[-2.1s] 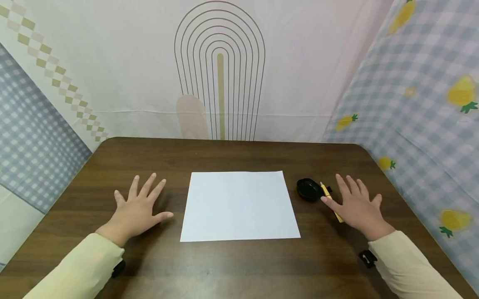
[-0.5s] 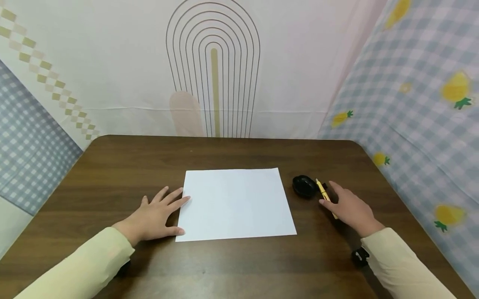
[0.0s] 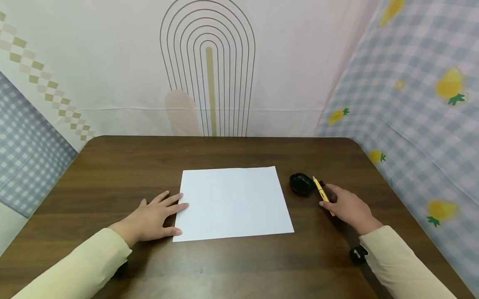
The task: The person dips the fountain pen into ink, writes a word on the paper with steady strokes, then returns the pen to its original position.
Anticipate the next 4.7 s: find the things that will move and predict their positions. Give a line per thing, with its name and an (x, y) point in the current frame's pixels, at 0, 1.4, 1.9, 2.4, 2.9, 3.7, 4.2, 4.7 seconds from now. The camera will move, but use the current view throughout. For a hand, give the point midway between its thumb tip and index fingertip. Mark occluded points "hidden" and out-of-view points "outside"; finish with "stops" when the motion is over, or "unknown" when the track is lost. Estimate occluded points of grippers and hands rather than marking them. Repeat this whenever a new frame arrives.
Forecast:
yellow fountain pen: (323, 195) (324, 195) (325, 188) (323, 186) (321, 187) stops
right hand: (325, 195) (327, 200) (329, 195) (327, 191) (325, 192) (324, 188) (322, 187) (320, 185)

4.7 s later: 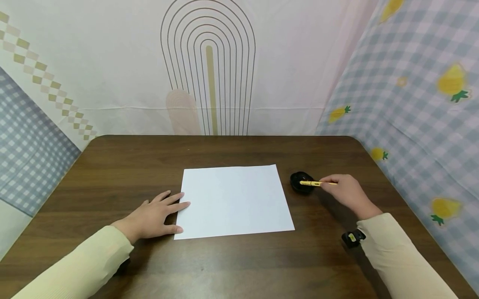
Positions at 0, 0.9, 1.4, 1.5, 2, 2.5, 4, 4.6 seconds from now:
yellow fountain pen: (320, 184) (322, 183) (324, 180) (324, 180) (323, 176) (318, 174) (283, 169) (272, 170)
right hand: (321, 184) (324, 182) (327, 181) (326, 180) (326, 175) (321, 172) (285, 166) (275, 167)

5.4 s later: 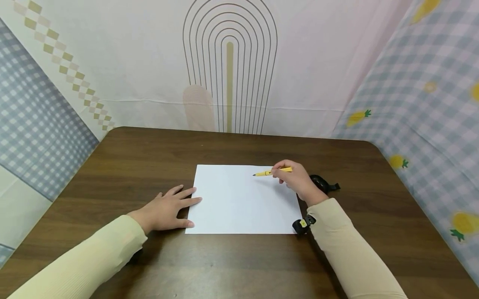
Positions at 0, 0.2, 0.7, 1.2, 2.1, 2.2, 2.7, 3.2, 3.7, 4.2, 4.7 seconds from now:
yellow fountain pen: (273, 172) (269, 173) (264, 173) (258, 176) (251, 178) (250, 178) (249, 178) (249, 178) (252, 178) (256, 178) (260, 178)
right hand: (274, 171) (271, 172) (265, 174) (259, 177) (251, 177) (250, 177) (249, 178) (251, 178) (253, 178) (257, 177) (262, 178)

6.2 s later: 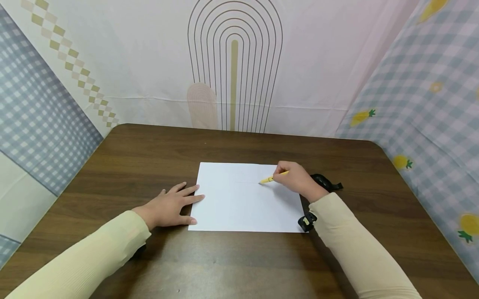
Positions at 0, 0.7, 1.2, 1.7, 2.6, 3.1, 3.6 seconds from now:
yellow fountain pen: (274, 178) (281, 178) (284, 178) (287, 178) (279, 171) (274, 168) (270, 168)
right hand: (277, 178) (283, 178) (287, 178) (290, 178) (281, 169) (276, 167) (271, 167)

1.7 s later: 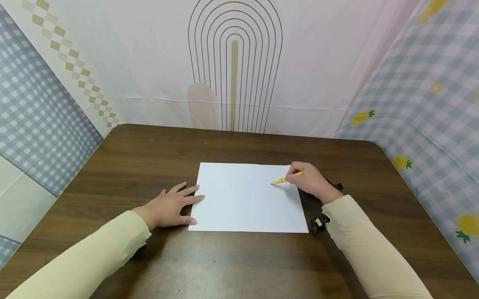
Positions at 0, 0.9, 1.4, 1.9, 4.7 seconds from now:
yellow fountain pen: (287, 178) (279, 171) (274, 168) (270, 168) (267, 178)
right hand: (290, 178) (281, 169) (276, 167) (271, 167) (270, 176)

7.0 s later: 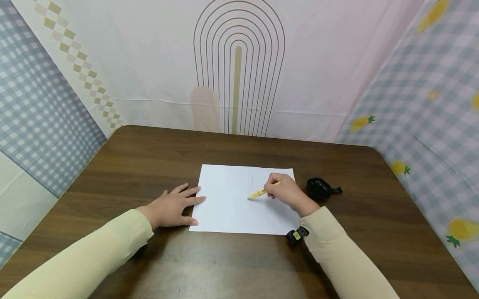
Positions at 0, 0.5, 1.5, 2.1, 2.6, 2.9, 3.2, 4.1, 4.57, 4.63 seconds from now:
yellow fountain pen: (264, 191) (263, 193) (261, 197) (264, 191) (269, 186) (270, 185) (271, 183) stops
right hand: (268, 189) (266, 191) (265, 194) (268, 189) (272, 185) (273, 183) stops

